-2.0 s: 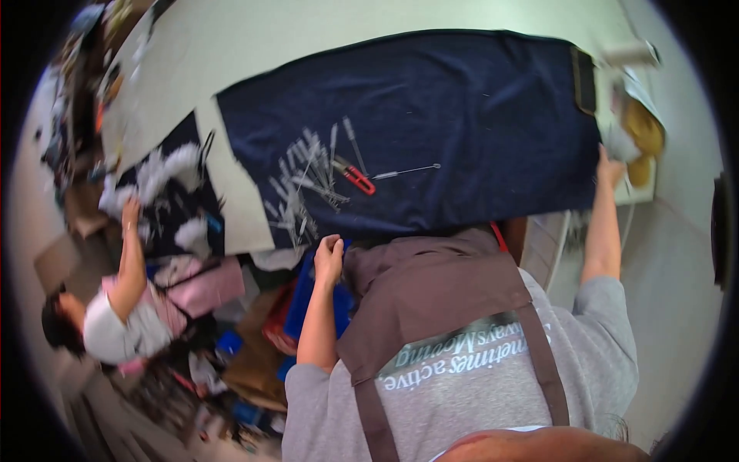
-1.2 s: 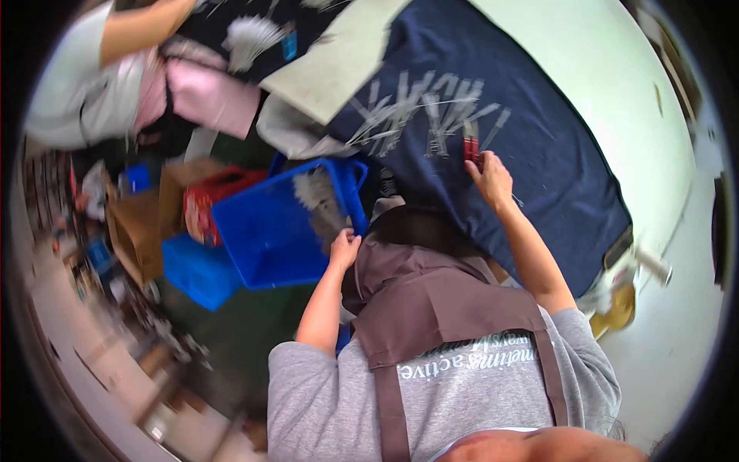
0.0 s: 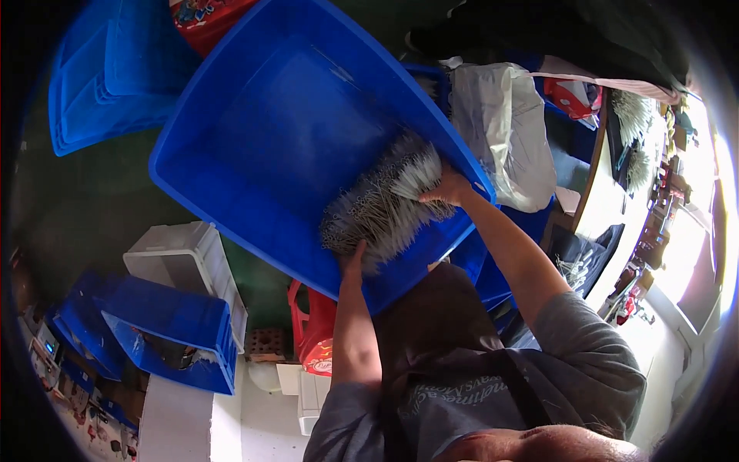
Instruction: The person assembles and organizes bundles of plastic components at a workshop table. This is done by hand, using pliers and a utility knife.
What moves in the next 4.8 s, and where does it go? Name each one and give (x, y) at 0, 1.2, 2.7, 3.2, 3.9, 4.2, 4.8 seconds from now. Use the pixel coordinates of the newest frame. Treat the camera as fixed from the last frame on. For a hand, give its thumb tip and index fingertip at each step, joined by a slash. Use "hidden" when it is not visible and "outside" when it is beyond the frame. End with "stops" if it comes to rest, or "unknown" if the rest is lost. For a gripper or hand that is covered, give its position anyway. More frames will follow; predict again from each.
large pile of white wire brushes: (383, 206) (359, 186) (366, 204) (365, 202) (356, 208) (362, 207) (378, 253)
left hand: (365, 241)/(345, 237) (306, 169)/(274, 161) (315, 190)/(288, 183) (319, 184)/(293, 183) (304, 189)/(285, 188) (310, 186)/(300, 183) (310, 240)/(306, 215)
right hand: (423, 199)/(444, 154) (414, 196)/(419, 186) (400, 178)/(394, 165) (398, 173)/(393, 162) (397, 168)/(383, 164) unknown

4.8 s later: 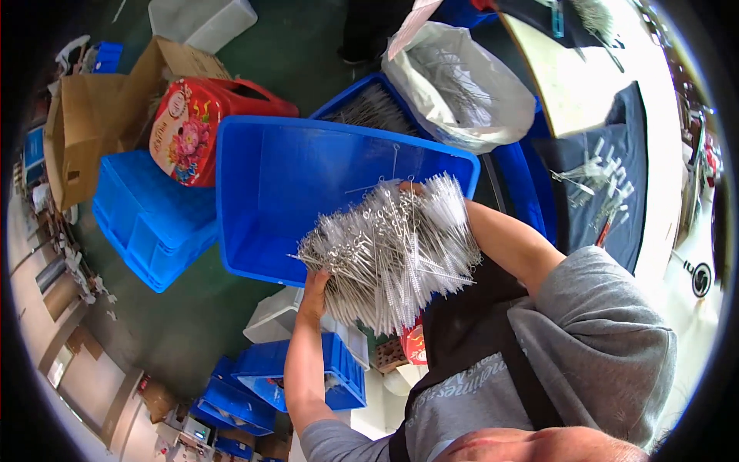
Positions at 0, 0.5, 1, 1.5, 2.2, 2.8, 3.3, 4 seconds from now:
large blue plastic bin: (329, 196) (329, 196) (329, 196) (329, 196) (329, 196) (329, 196) (329, 196) (338, 184)
large pile of white wire brushes: (390, 252) (445, 284) (642, 259) (655, 250) (653, 243) (663, 245) (657, 238) (657, 238)
left hand: (328, 269)/(330, 250) (384, 324)/(380, 283) (682, 235)/(662, 237) (674, 213)/(661, 215) (677, 205)/(651, 173) (681, 238)/(674, 190) (463, 182)/(457, 182) (341, 134)/(339, 125)

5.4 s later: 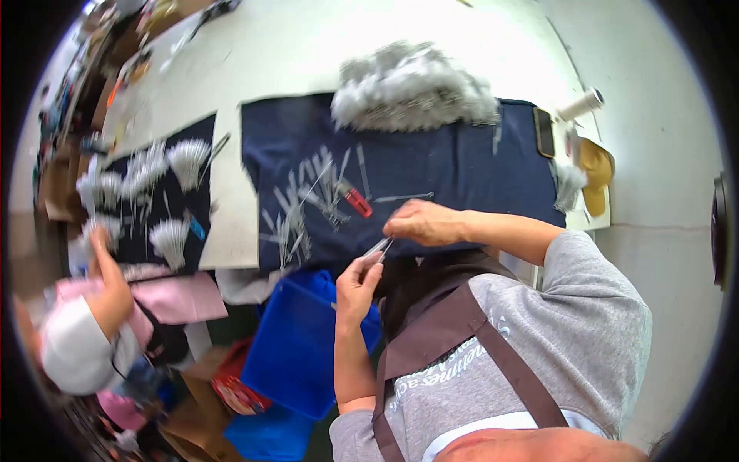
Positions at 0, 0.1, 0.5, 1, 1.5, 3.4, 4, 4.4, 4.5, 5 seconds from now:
few loose wire brushes: (375, 251) (394, 222) (370, 158) (312, 93) (325, 81) hidden hidden hidden hidden hidden
handful bundle of white wire brushes: hidden hidden hidden hidden hidden (416, 69) (411, 67) (429, 81) (428, 79) (437, 76)
left hand: (379, 263)/(379, 255) (389, 233)/(386, 219) (379, 160)/(390, 157) (327, 101)/(323, 105) (329, 92)/(338, 93) (400, 66)/(403, 63) (401, 66)/(402, 63) (416, 78)/(419, 71) (415, 79)/(418, 72) (412, 71)/(414, 63)
right hand: (400, 238)/(396, 233) (420, 219)/(417, 217) (430, 182)/(426, 177) (445, 73)/(444, 71) (403, 33)/(407, 31) (416, 72)/(440, 80) (431, 79)/(446, 81) (431, 75)/(444, 74) (427, 68)/(440, 72) (430, 70)/(434, 71)

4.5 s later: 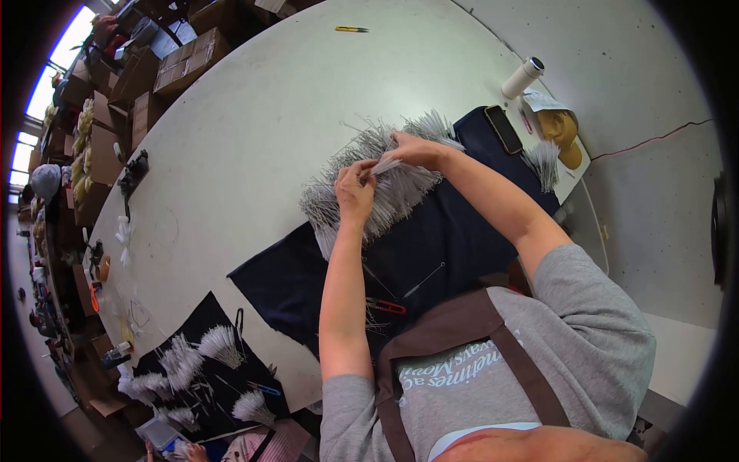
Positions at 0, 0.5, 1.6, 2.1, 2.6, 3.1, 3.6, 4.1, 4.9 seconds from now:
handful bundle of white wire brushes: (386, 165) (391, 155) (443, 164) (478, 162) (441, 145) (419, 156) (447, 287) (406, 376) (387, 346)
small bunch of long wire brushes: hidden hidden hidden (384, 108) (219, 402) outside (317, 353) (330, 339) (293, 361)
left hand: (374, 174)/(373, 164) (365, 166)/(362, 154) (416, 147)/(423, 141) (398, 116)/(402, 105) (227, 398)/(231, 387) outside/(260, 459) (330, 352)/(330, 338) (350, 340)/(353, 325) (315, 354)/(317, 345)
right hand: (381, 158)/(387, 142) (384, 156)/(382, 146) (432, 152)/(425, 145) (470, 148)/(459, 135) (420, 132)/(409, 124) (393, 149)/(377, 142) (419, 296)/(392, 295) (420, 375)/(393, 386) (375, 357)/(362, 351)

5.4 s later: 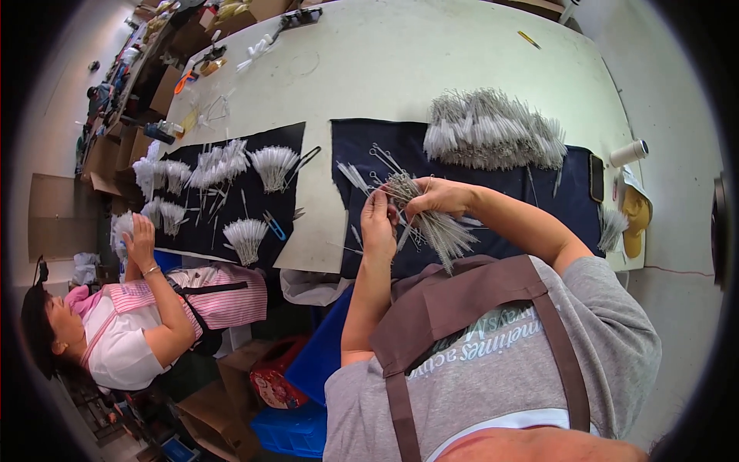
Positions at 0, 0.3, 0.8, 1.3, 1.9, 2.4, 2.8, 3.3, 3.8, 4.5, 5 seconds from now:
handful bundle of white wire brushes: (425, 214) (423, 207) (429, 210) (470, 217) (432, 233) (432, 226) (444, 228) (431, 214) (428, 229) (412, 231) (397, 250)
small bunch of long wire brushes: (359, 182) (325, 202) (342, 212) (359, 221) hidden hidden hidden hidden hidden hidden hidden
left hand: (379, 190)/(391, 187) (345, 211)/(348, 201) (366, 217)/(368, 204) (345, 244)/(350, 233) (408, 232)/(420, 252) (409, 192)/(414, 205) (435, 196)/(442, 205) (428, 179)/(426, 179) (426, 211)/(428, 200) (410, 214)/(414, 201) (396, 229)/(404, 227)
right hand: (409, 213)/(401, 207) (405, 210)/(402, 205) (423, 227)/(409, 224) (459, 237)/(450, 230) (421, 245)/(407, 237) (406, 218)/(405, 220) (432, 224)/(428, 229) (420, 200)/(413, 208) (422, 233)/(414, 240) (424, 231)/(412, 241) (349, 228)/(353, 236)

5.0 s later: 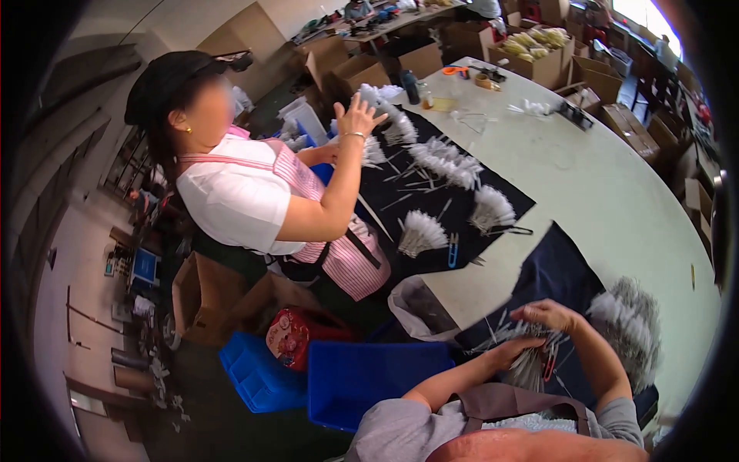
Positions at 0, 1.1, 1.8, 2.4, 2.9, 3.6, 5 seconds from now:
handful bundle of white wire brushes: (528, 356) (521, 331) (533, 321) (552, 330) (576, 322) (562, 301) (574, 293)
left hand: (543, 342)/(547, 345) (532, 306)/(531, 317) (537, 292)/(541, 297) (543, 350)/(553, 362) (567, 349)/(570, 350) (562, 311)/(565, 312) (574, 305)/(576, 304)
right hand: (526, 313)/(515, 319) (529, 336)/(518, 349) (587, 275)/(570, 267) (555, 328)/(544, 328) (570, 325)/(568, 319) (571, 306)/(569, 305) (578, 295)/(575, 296)

